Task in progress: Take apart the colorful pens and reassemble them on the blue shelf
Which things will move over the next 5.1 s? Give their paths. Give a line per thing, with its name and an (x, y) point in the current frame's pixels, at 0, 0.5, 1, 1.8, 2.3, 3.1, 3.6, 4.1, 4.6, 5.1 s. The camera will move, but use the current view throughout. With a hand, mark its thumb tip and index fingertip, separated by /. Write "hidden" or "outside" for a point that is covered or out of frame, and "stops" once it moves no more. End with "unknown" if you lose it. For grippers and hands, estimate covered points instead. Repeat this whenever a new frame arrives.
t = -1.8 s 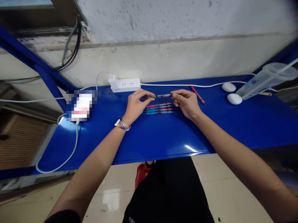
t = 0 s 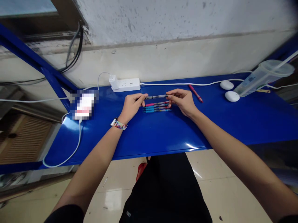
black and clear pen: (156, 97) (156, 95) (155, 95) (158, 89) (159, 88) (159, 88) (156, 94) stops
left hand: (148, 94)/(145, 105) (146, 92)/(147, 99) (143, 88)/(143, 103) (143, 90)/(142, 89) (141, 88)/(141, 91) (140, 88)/(140, 91) (146, 91)/(144, 101) (150, 96)/(148, 90) (152, 97)/(149, 87) (149, 94)/(150, 92)
right hand: (166, 97)/(167, 95) (168, 96)/(168, 93) (168, 95)/(168, 92) (176, 88)/(176, 86) (178, 89)/(178, 86) (179, 88)/(180, 84) (169, 94)/(169, 92) stops

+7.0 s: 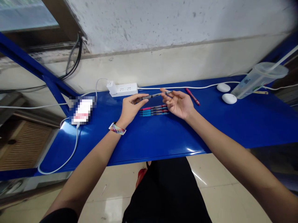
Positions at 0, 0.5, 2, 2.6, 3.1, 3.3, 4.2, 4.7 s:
right hand: (171, 92)/(162, 89) (171, 91)/(162, 89) (168, 91)/(161, 87) (168, 87)/(160, 89) (173, 86)/(163, 87) (167, 93)/(163, 88) (169, 90)/(160, 91) (167, 91)/(159, 90)

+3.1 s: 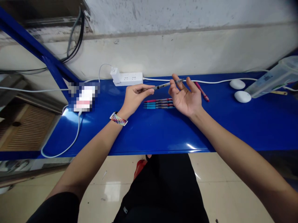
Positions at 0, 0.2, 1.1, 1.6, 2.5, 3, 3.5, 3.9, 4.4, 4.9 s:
black and clear pen: (162, 85) (163, 85) (162, 87) (162, 87) (161, 86) (160, 95) (160, 98) stops
left hand: (155, 90)/(155, 88) (154, 91)/(154, 87) (155, 91)/(156, 88) (154, 91)/(155, 88) (154, 90)/(154, 87) (152, 95)/(154, 96) (151, 98)/(154, 99) (152, 94)/(153, 96) (146, 82)/(151, 89) (146, 82)/(151, 91)
right hand: (183, 77)/(172, 77) (175, 85)/(171, 79) (178, 81)/(167, 82) (176, 83)/(167, 81) (176, 79)/(167, 80) (170, 95)/(167, 93) (171, 96)/(168, 98) (172, 94)/(168, 93) (169, 90)/(165, 86) (169, 92)/(164, 92)

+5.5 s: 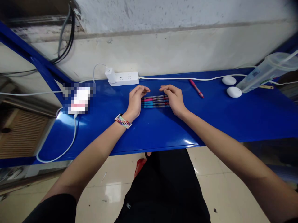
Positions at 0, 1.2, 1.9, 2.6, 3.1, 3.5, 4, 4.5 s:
left hand: (144, 86)/(148, 91) (137, 92)/(141, 87) stops
right hand: (165, 90)/(160, 92) (176, 89)/(173, 83) (175, 88)/(173, 83) stops

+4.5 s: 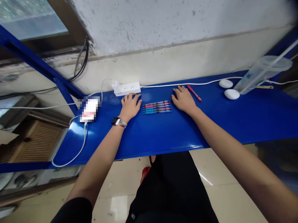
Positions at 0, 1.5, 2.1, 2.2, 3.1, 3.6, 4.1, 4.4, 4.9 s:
black and clear pen: (156, 102) (156, 102) (156, 103) (156, 103) (159, 108) (158, 111) stops
blue and clear pen: (157, 112) (157, 112) (157, 112) (157, 113) (159, 117) (158, 121) (156, 122) (157, 126) (159, 97)
bunch of pink and blue pens: (157, 107) (157, 107) (156, 107) (156, 108) (159, 113) (158, 116) stops
left hand: (141, 100)/(142, 95) (139, 98)/(144, 95) (144, 95)/(149, 96) (144, 96)/(148, 98) (150, 110)/(157, 107) (148, 110)/(154, 109) (148, 108)/(152, 108) (147, 107)/(151, 107) (154, 98)/(156, 101)
right hand: (173, 95)/(173, 90) (174, 93)/(167, 91) (166, 97)/(160, 93) (167, 98)/(161, 95) (165, 106)/(158, 102) (165, 109)/(157, 107) (160, 122)/(155, 123) (161, 127)/(156, 126) (162, 98)/(161, 100)

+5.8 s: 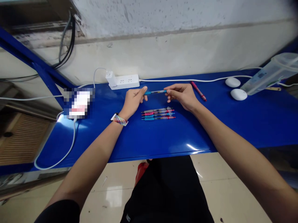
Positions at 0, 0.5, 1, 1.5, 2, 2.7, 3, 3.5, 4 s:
blue and clear pen: (155, 92) (154, 91) (155, 91) (158, 86) (157, 85) stops
left hand: (147, 86)/(147, 100) (150, 91)/(148, 94) (148, 89)/(144, 94) (142, 88)/(142, 85) (140, 83)/(139, 90) (139, 84)/(139, 87) (139, 86)/(139, 83) stops
right hand: (165, 91)/(165, 90) (166, 90)/(166, 89) (166, 89)/(166, 88) (176, 84)/(174, 84) (177, 84)/(175, 83) (177, 84)/(175, 82) (178, 84)/(177, 82) stops

